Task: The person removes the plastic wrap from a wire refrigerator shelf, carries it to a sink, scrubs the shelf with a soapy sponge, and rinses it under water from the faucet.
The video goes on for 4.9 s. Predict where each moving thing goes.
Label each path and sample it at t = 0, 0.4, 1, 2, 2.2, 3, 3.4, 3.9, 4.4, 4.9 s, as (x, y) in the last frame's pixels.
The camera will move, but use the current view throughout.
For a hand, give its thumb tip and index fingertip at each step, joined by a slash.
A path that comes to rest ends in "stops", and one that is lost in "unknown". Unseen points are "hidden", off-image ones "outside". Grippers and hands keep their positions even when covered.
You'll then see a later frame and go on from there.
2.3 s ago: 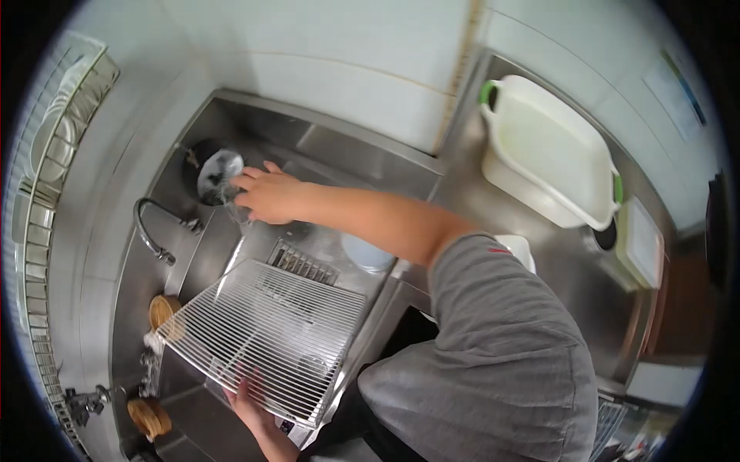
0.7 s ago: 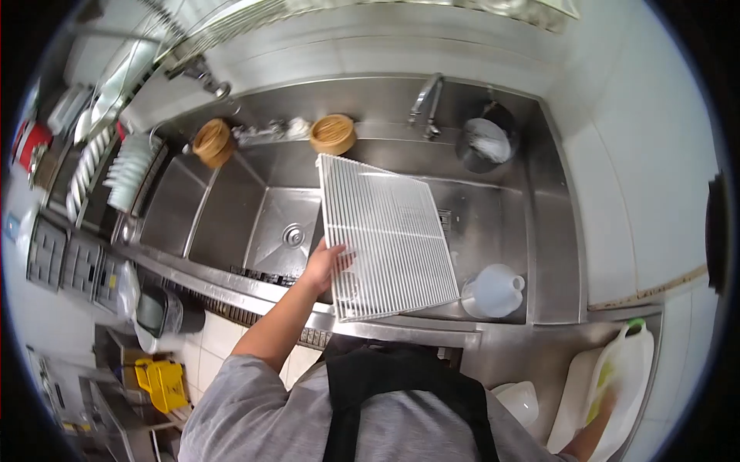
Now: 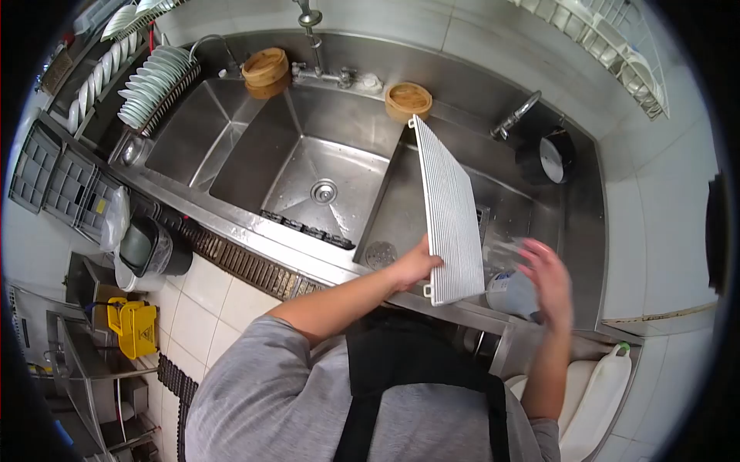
white wire refrigerator shelf: (449, 214) (440, 213) (425, 212) (112, 344) (104, 354) (100, 438) (91, 430) (95, 424) (90, 422) (74, 413)
left hand: (443, 263)/(444, 235) (416, 251)/(424, 240) (403, 259)/(394, 221) (139, 415)/(137, 411) (126, 413)/(126, 409) outside (118, 460)/(118, 458) (108, 447)/(109, 448) (93, 442)/(99, 446) (82, 430)/(85, 431)
right hand: (538, 258)/(529, 242) (405, 275)/(423, 243) (476, 248)/(487, 236) (151, 278)/(155, 282) (127, 294)/(131, 301) (81, 403)/(79, 399) (77, 398)/(76, 396) (61, 379)/(62, 378) (64, 371)/(63, 369) (55, 383)/(57, 383)

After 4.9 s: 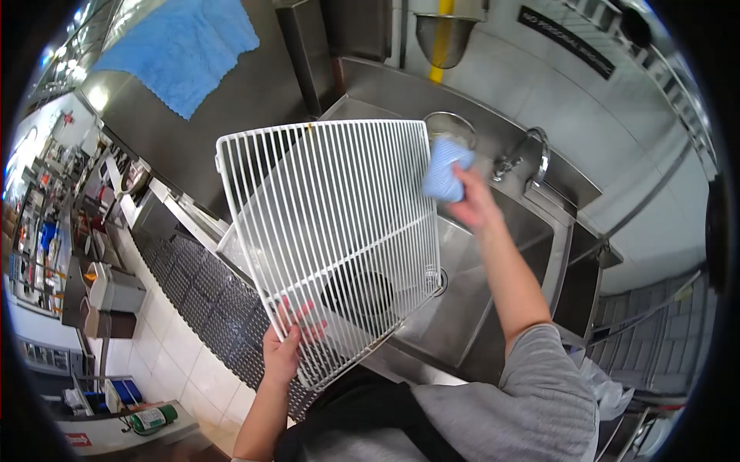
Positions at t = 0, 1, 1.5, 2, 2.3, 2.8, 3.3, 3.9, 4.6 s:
white wire refrigerator shelf: (345, 246) (422, 304) (482, 398) hidden hidden hidden hidden hidden hidden
blue sponge with green scouring side: (446, 171) (572, 271) (528, 458) outside outside outside hidden hidden hidden
left hand: (294, 327)/(284, 298) (316, 373)/(323, 359) (295, 456)/(291, 422) unknown
right hand: (455, 160)/(445, 152) (591, 270)/(581, 259) (540, 460)/(539, 446) outside outside unknown

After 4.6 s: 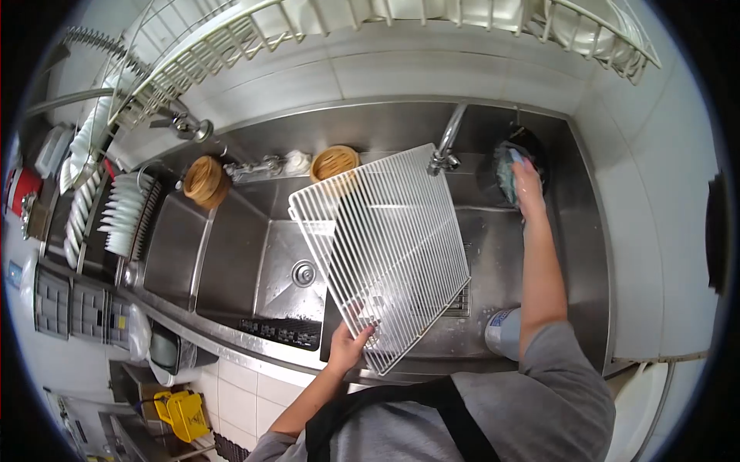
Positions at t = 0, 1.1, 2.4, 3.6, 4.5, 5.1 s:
white wire refrigerator shelf: (387, 248) (356, 275) (345, 235) (353, 267) (370, 281) (371, 282)
blue sponge with green scouring side: (509, 171) (281, 194) (287, 315) (313, 223) (521, 177) (339, 292)
left hand: (369, 329)/(362, 309) (328, 254)/(321, 229) (316, 315)/(316, 305) (293, 375)/(288, 328) (308, 307)/(312, 301) (307, 298)/(307, 305)
right hand: (514, 162)/(512, 155) (259, 195)/(274, 179) (271, 299)/(284, 288) (291, 214)/(309, 213) (519, 156)/(529, 154) (346, 292)/(343, 276)

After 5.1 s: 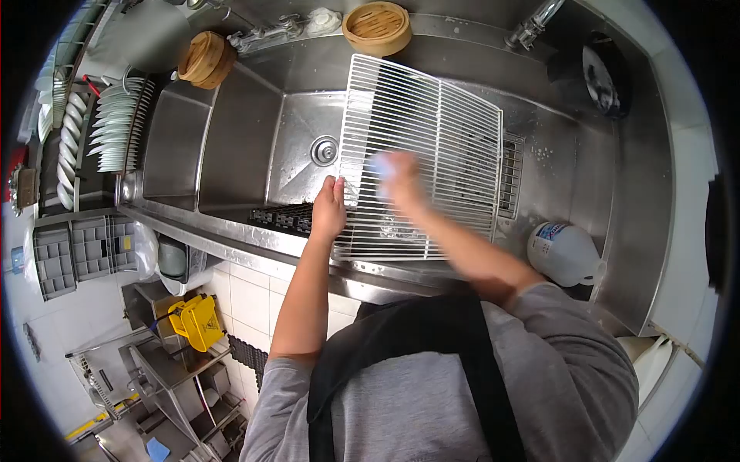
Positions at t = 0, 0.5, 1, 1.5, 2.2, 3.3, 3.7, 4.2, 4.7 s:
white wire refrigerator shelf: (422, 162) (406, 161) (409, 157) (410, 155) (418, 153) (425, 152) (425, 154) (420, 153) (429, 155)
blue sponge with green scouring side: (383, 171) (338, 161) (361, 133) (341, 96) (365, 71) (500, 110) (507, 136) (482, 151) (444, 185)
left hand: (339, 179)/(337, 188) (335, 181)/(332, 187) (352, 193)/(328, 172) (354, 196)/(328, 167) (361, 143)/(344, 143) (367, 146)/(356, 149) (365, 145)/(355, 148) (367, 143)/(358, 139) (370, 144)/(359, 147)
right hand: (391, 172)/(390, 151) (341, 169)/(345, 148) (369, 143)/(369, 121) (336, 108)/(346, 81) (367, 80)/(375, 68) (499, 109)/(503, 109) (502, 137)/(504, 135) (479, 147)/(485, 148) (453, 179)/(454, 183)

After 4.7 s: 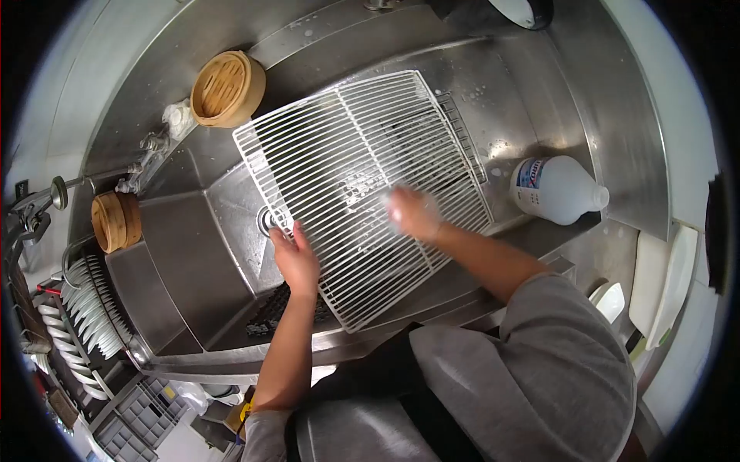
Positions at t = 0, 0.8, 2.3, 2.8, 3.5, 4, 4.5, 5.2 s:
white wire refrigerator shelf: (362, 192) (379, 201) (401, 198) (399, 195) (398, 207) (399, 194) (396, 182) (392, 178)
blue sponge with green scouring side: (395, 204) (490, 63) (473, 190) (472, 197) (432, 291) (434, 181) (422, 163) (481, 136)
left hand: (297, 223)/(290, 232) (304, 226)/(286, 239) (350, 286)/(398, 262) (359, 282)/(396, 266) (336, 298)/(395, 264) (363, 282)/(398, 260) (359, 280)/(399, 262) (375, 282)/(375, 269)
right hand: (402, 193)/(405, 195) (489, 67)/(501, 43) (462, 199)/(471, 177) (478, 210)/(473, 186) (435, 302)/(416, 300) (428, 193)/(427, 183) (416, 172)/(416, 149) (473, 135)/(483, 127)

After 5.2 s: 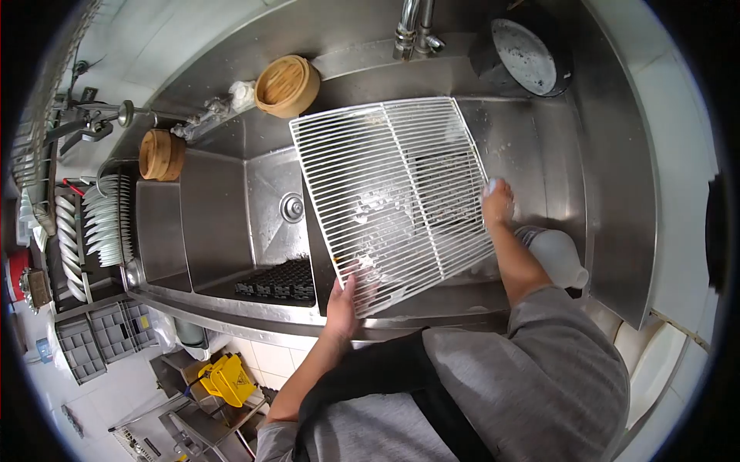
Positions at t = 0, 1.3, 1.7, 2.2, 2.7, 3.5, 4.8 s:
white wire refrigerator shelf: (394, 199) (451, 296) (472, 293) (417, 201) (414, 215) (433, 227) (449, 225)
blue sponge with green scouring side: (493, 188) (595, 339) (552, 215) (514, 63) (506, 68) (464, 124) (465, 163)
left hand: (351, 277)/(356, 269) (476, 316)/(483, 311) (518, 221)/(492, 199) (333, 218)/(331, 208) (349, 228)/(360, 187) (366, 253)/(391, 205) (385, 251)/(403, 201)
right hand: (485, 185)/(497, 181) (600, 358)/(597, 289) (546, 197)/(583, 153) (502, 47)/(513, 24) (500, 57)/(513, 39) (451, 112)/(468, 107) (456, 151)/(474, 143)

